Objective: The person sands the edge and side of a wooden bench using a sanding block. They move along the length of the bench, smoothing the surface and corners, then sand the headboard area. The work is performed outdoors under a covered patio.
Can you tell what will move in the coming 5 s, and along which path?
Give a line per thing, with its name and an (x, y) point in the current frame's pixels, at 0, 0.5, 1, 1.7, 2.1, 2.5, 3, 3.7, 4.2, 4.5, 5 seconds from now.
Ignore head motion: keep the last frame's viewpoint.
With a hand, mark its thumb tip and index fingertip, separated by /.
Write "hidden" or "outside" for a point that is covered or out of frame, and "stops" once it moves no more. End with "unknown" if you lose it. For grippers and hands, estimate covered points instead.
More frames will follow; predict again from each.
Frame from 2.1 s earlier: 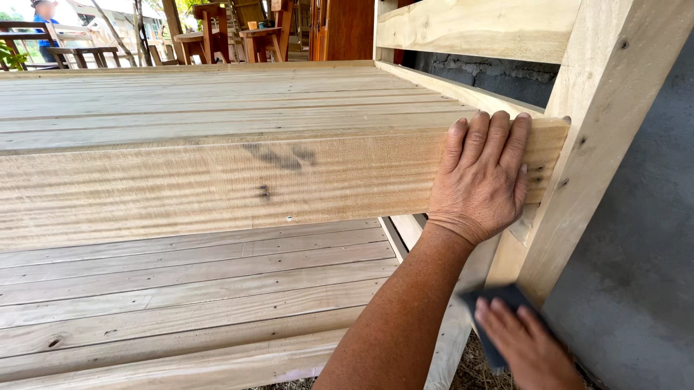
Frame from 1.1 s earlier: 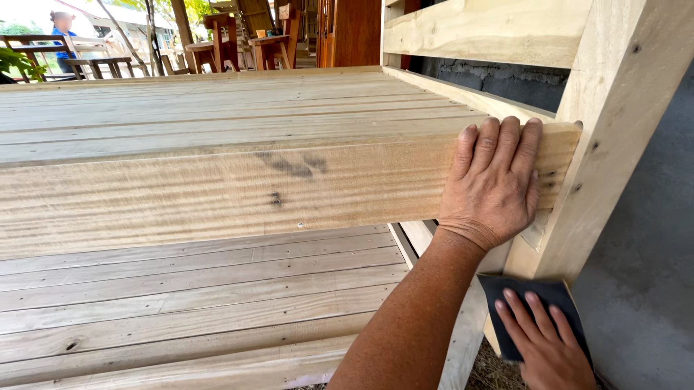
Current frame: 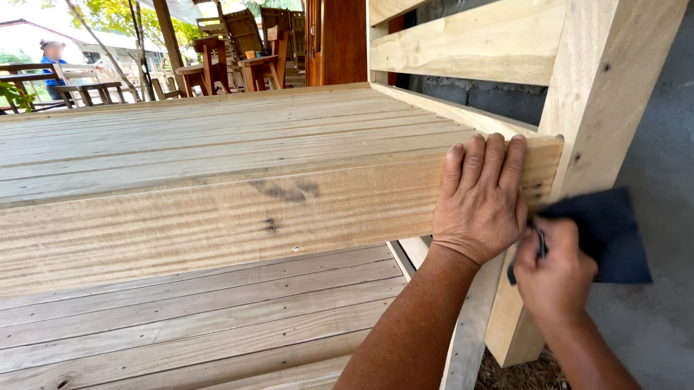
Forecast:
black sandpaper sheet: (591, 236) (615, 234) (611, 239) (605, 251) (602, 260) (605, 248) (596, 282) (641, 150) (631, 175) (625, 199) (616, 221)
right hand: (530, 230)/(538, 225) (544, 217)/(548, 218) (540, 224)/(545, 224) (539, 234)/(543, 232) (535, 238)/(543, 237) (537, 233)/(540, 236) (530, 253)/(535, 246) (566, 151)/(573, 153) (557, 163)/(562, 172) (548, 185)/(554, 196) (542, 211)/(546, 220)

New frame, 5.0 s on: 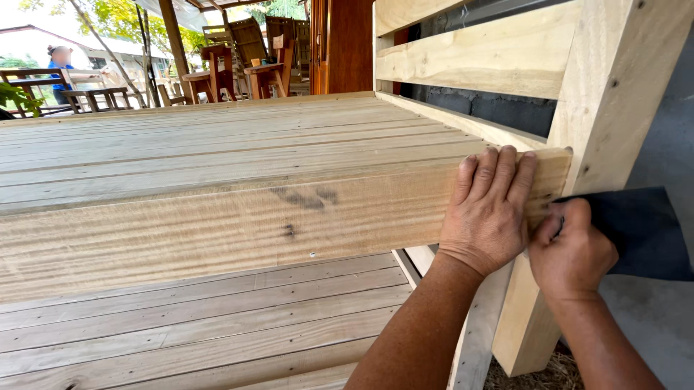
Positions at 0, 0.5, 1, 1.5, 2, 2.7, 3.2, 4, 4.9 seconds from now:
black sandpaper sheet: (621, 231) (599, 284) (592, 295) (606, 249) (591, 320) (585, 333) (551, 376) (629, 244) (578, 364)
left hand: (537, 209)/(524, 151) (518, 207)/(526, 151) (519, 203)/(527, 148) (524, 202)/(528, 146) (528, 203)/(530, 147) (532, 204)/(535, 148) (536, 203)/(540, 149) (534, 199)/(535, 146) (622, 253)/(651, 207)
right hand: (550, 221)/(554, 229) (545, 261)/(547, 264) (535, 291)/(540, 288) (549, 254)/(597, 224) (582, 304)/(585, 281) (595, 298)/(568, 302) (567, 323)/(550, 323) (655, 216)/(608, 210) (589, 338)/(568, 339)

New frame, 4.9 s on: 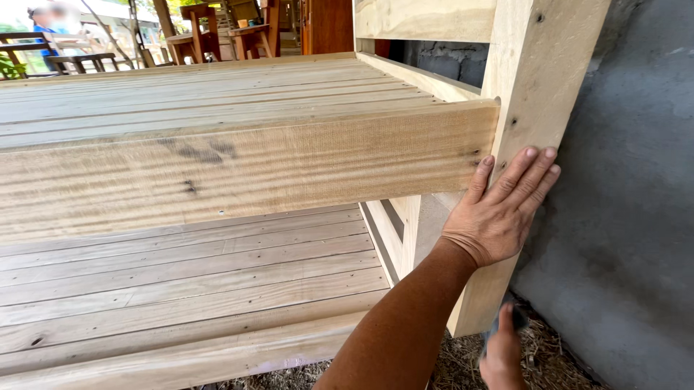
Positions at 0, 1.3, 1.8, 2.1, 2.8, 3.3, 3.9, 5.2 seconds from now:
black sandpaper sheet: (501, 325) (563, 191) (567, 145) (568, 137) (547, 145) (519, 150) (533, 76) (550, 44)
left hand: (528, 215)/(556, 166) (513, 211)/(554, 160) (475, 147)/(476, 82) (470, 151)/(470, 84) (461, 144)/(464, 82) (467, 148)/(460, 84) (453, 142)/(454, 83) (425, 139)/(425, 89)
right hand: (511, 300)/(499, 303) (578, 173)/(540, 167) (590, 108)/(550, 116) (577, 110)/(544, 116) (533, 126)/(543, 109) (488, 150)/(548, 113) (475, 116)/(507, 65) (483, 102)/(514, 52)

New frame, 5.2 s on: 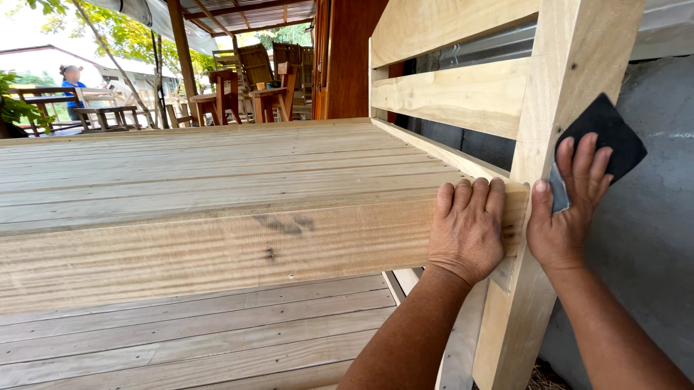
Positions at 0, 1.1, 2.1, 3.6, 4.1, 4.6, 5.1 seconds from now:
black sandpaper sheet: (596, 149) (585, 166) (581, 191) (545, 236) (482, 210) (427, 215) (389, 224)
left hand: (493, 220)/(492, 179) (496, 221)/(490, 176) (499, 217)/(492, 175) (495, 224)/(493, 176) (378, 215)/(373, 186) (345, 208)/(339, 192) (268, 220)/(267, 196)
right hand: (539, 189)/(563, 152) (537, 204)/(557, 166) (531, 223)/(558, 190) (493, 267)/(513, 230) (429, 241)/(450, 201) (383, 252)/(396, 211) (346, 260)/(356, 221)

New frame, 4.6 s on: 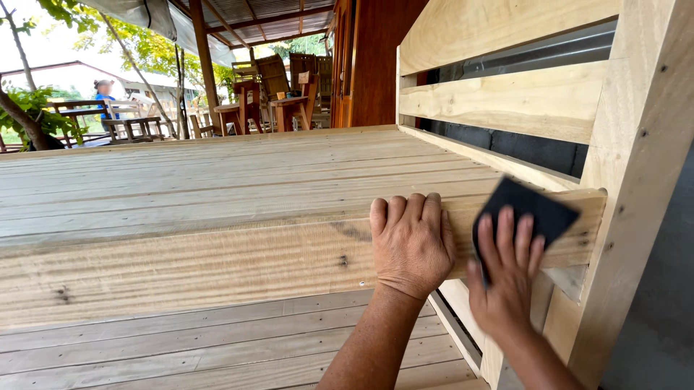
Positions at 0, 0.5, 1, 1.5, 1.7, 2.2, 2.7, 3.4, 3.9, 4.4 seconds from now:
black sandpaper sheet: (520, 220) (484, 229) (409, 204) (397, 224) (407, 238) (416, 246) (432, 250) (378, 230) (377, 221) (379, 219)
left hand: (442, 213)/(432, 197) (366, 225)/(363, 201) (332, 234)/(327, 207) (325, 229)/(325, 208) (325, 232)/(327, 207) (321, 237)/(330, 209) (318, 234)/(327, 209) (283, 234)/(286, 215) (280, 238)/(284, 215) (281, 240)/(286, 214)
right hand: (471, 258)/(484, 217) (435, 266)/(446, 226) (370, 255)/(371, 209) (376, 278)/(360, 231) (386, 293)/(365, 243) (390, 300)/(374, 247) (408, 315)/(391, 251) (359, 291)/(334, 235) (351, 290)/(335, 230) (355, 286)/(339, 227)

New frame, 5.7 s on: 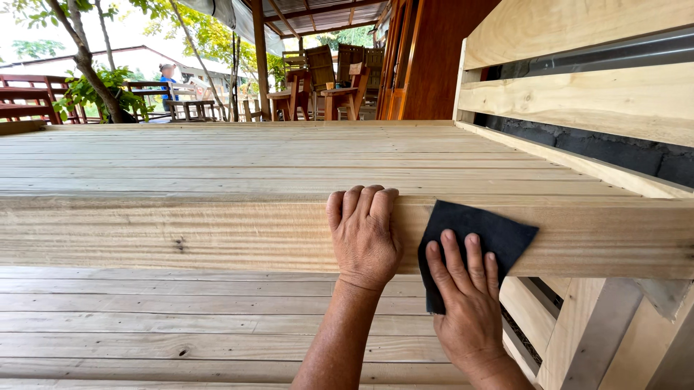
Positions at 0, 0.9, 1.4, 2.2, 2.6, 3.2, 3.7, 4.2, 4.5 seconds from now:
black sandpaper sheet: (473, 247) (479, 216) (484, 207) (471, 229) (465, 246) (515, 227) (560, 219) (636, 240) (576, 233)
left hand: (384, 215)/(391, 190) (385, 212)/(393, 189) (384, 215)/(394, 189) (386, 214)/(392, 189) (388, 213)/(392, 189) (386, 220)/(394, 189) (383, 216)/(395, 190) (394, 208)/(399, 191) (476, 205)/(471, 207)
right hand: (452, 294)/(427, 236) (444, 279)/(435, 220) (448, 268)/(440, 210) (436, 284)/(427, 230) (434, 286)/(422, 243) (461, 259)/(474, 221) (496, 244)/(515, 207) (591, 249)/(638, 219) (529, 277)/(531, 239)

